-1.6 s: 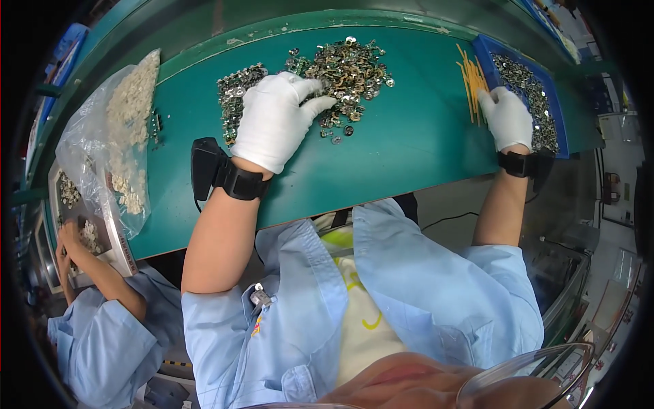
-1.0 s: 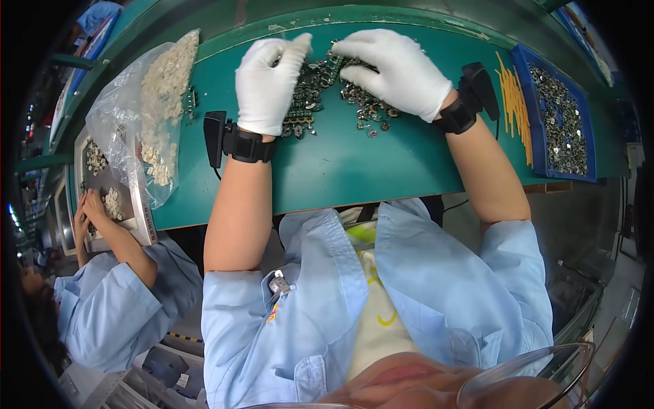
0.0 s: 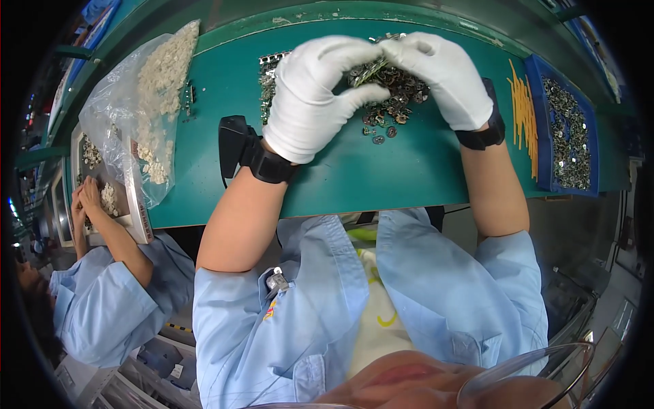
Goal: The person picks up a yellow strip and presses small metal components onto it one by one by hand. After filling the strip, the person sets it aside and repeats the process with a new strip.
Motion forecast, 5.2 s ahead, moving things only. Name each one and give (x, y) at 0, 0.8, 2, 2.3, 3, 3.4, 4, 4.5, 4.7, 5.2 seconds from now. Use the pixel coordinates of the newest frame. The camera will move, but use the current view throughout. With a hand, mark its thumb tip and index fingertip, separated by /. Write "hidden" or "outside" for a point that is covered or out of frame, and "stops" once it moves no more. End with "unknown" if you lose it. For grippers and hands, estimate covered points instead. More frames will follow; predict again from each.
yellow circuit strip with metal components: (368, 70) (353, 74) (355, 70) (353, 74) (363, 65) (367, 70) (369, 77) (368, 74) (367, 78) (370, 81)
left hand: (380, 77)/(377, 47) (365, 86)/(363, 69) (361, 73)/(368, 70) (366, 79)/(366, 75) (359, 73)/(361, 63) (362, 82)/(363, 66) (369, 93)/(366, 76) (368, 86)/(362, 74) (369, 88)/(365, 81) (375, 92)/(367, 84)
right hand: (393, 42)/(394, 56) (383, 71)/(383, 59) (375, 74)/(380, 68) (375, 70)/(379, 71) (377, 78)/(380, 62) (381, 75)/(383, 62) (378, 85)/(380, 68) (375, 81)/(382, 70) (376, 79)/(381, 72) (377, 76)/(374, 77)

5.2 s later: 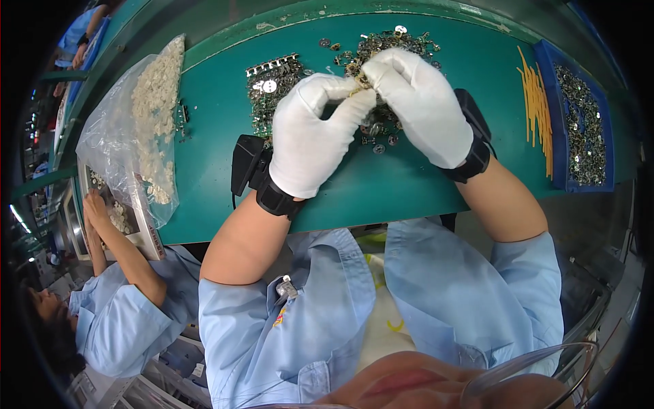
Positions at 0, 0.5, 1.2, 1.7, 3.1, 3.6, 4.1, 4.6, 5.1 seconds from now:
yellow circuit strip with metal components: hidden hidden hidden hidden (248, 40) (355, 57) (352, 67) (363, 75) (351, 64)
left hand: (366, 98)/(357, 89) (357, 86)/(357, 84) (360, 92)/(359, 95) (364, 93)/(359, 68) (233, 56)/(232, 49) (334, 77)/(337, 67) (342, 87)/(338, 69) (328, 76)/(333, 59) (324, 71)/(323, 53)
right hand: (367, 80)/(364, 80) (371, 75)/(367, 73) (361, 80)/(364, 75) (418, 58)/(400, 47) (384, 50)/(370, 34) (385, 63)/(379, 51) (386, 66)/(384, 53) (383, 74)/(359, 42) (386, 63)/(375, 48)

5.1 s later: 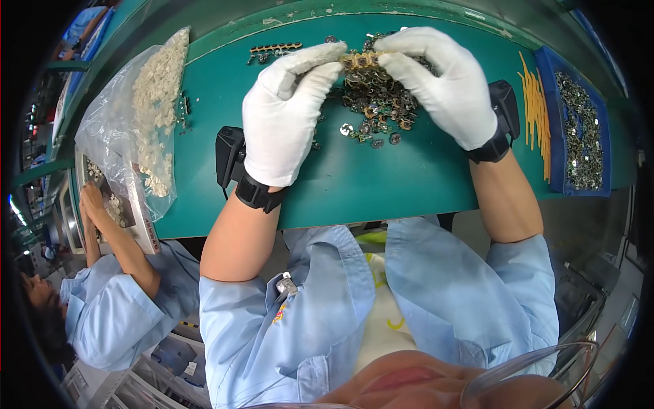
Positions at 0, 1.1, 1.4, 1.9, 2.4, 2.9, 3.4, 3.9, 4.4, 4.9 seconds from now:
yellow circuit strip with metal components: (362, 60) (371, 67) (372, 77) (369, 78) (369, 74) (377, 82) (371, 84) (373, 92) (371, 89) (376, 77)
left hand: (335, 65)/(335, 47) (360, 87)/(358, 71) (362, 86)/(360, 69) (362, 91)/(357, 72) (369, 100)/(362, 82) (374, 102)/(369, 85) (364, 101)/(359, 86) (367, 103)/(368, 89) (365, 97)/(366, 79) (367, 95)/(365, 78)
right hand: (396, 61)/(385, 47) (377, 76)/(384, 62) (380, 83)/(380, 71) (383, 78)/(381, 68) (376, 82)/(376, 70) (383, 86)/(395, 77) (374, 85)/(374, 75) (382, 96)/(385, 86) (382, 93)/(384, 85) (383, 67)/(380, 73)

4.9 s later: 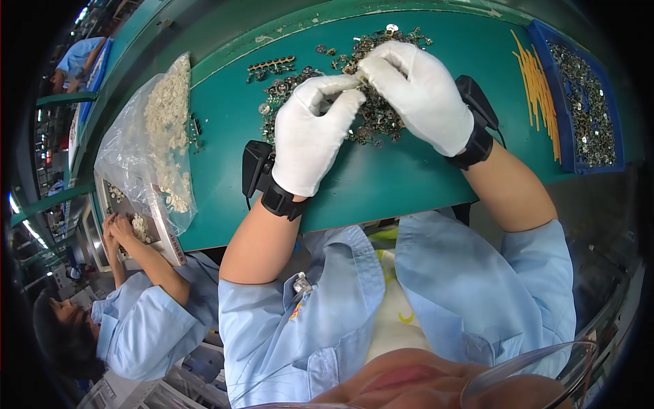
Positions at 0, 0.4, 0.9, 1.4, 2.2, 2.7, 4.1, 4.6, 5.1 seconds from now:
yellow circuit strip with metal components: (271, 67) (271, 67) (271, 67) (271, 67) (274, 58) (331, 76) (336, 81) (347, 72) (345, 71)
left hand: (355, 99)/(351, 82) (359, 96)/(344, 62) (352, 90)/(344, 64) (245, 61)/(236, 52) (272, 67)/(263, 60) (337, 90)/(337, 71) (348, 88)/(346, 73) (343, 83)/(347, 66) (338, 83)/(344, 69)
right hand: (363, 70)/(363, 75) (367, 62)/(361, 66) (382, 52)/(374, 41) (382, 45)/(370, 38) (368, 47)/(357, 35) (366, 64)/(369, 59) (369, 67)/(363, 62) (365, 72)/(363, 68) (366, 69)/(359, 55)

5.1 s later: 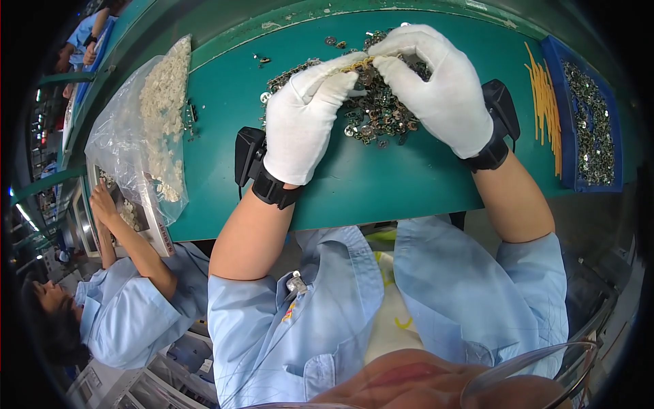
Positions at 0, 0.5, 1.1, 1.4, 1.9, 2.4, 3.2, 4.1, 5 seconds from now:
yellow circuit strip with metal components: (358, 64) (359, 74) (359, 73) (358, 71) (361, 79) (363, 82) hidden hidden hidden
left hand: (350, 77)/(357, 63) (359, 84)/(360, 66) (361, 85)/(359, 65) (359, 83)/(360, 64) (364, 96)/(363, 77) (371, 96)/(369, 83) (379, 91)/(377, 78) (363, 82)/(361, 76) (350, 76)/(356, 56)
right hand: (381, 66)/(375, 50) (378, 72)/(374, 58) (376, 71)/(377, 60) (375, 74)/(377, 69) (374, 75)/(367, 67) (377, 82)/(371, 74) (377, 80)/(363, 72) (387, 64)/(375, 51) (395, 53)/(386, 29)

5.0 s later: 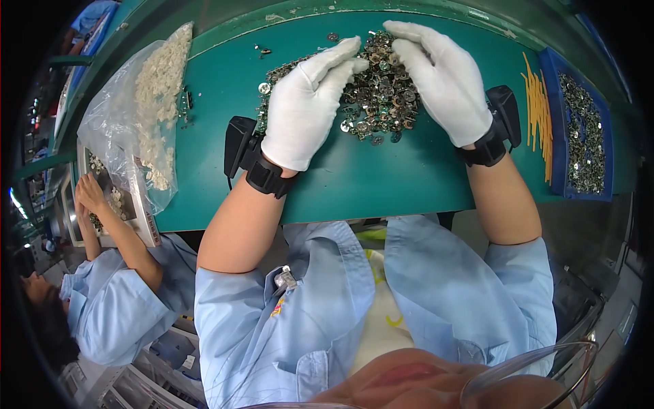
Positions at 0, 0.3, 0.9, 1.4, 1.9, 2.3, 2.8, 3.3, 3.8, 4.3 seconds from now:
yellow circuit strip with metal components: hidden hidden (303, 74) (288, 51) (358, 55) (363, 57) (352, 70) (362, 64) (356, 65) (363, 74)
left hand: (352, 69)/(359, 49) (319, 50)/(316, 30) (292, 70)/(280, 64) (282, 44)/(278, 32) (351, 58)/(334, 25) (346, 71)/(346, 61) (355, 80)/(355, 62) (357, 76)/(352, 60) (353, 69)/(352, 57) (369, 90)/(365, 73)
right hand: (399, 49)/(392, 25) (394, 52)/(389, 27) (394, 45)/(385, 28) (388, 51)/(382, 33) (378, 64)/(375, 63) (396, 50)/(385, 43) (381, 69)/(377, 61) (380, 76)/(383, 61) (380, 69)/(375, 62) (379, 70)/(374, 63)

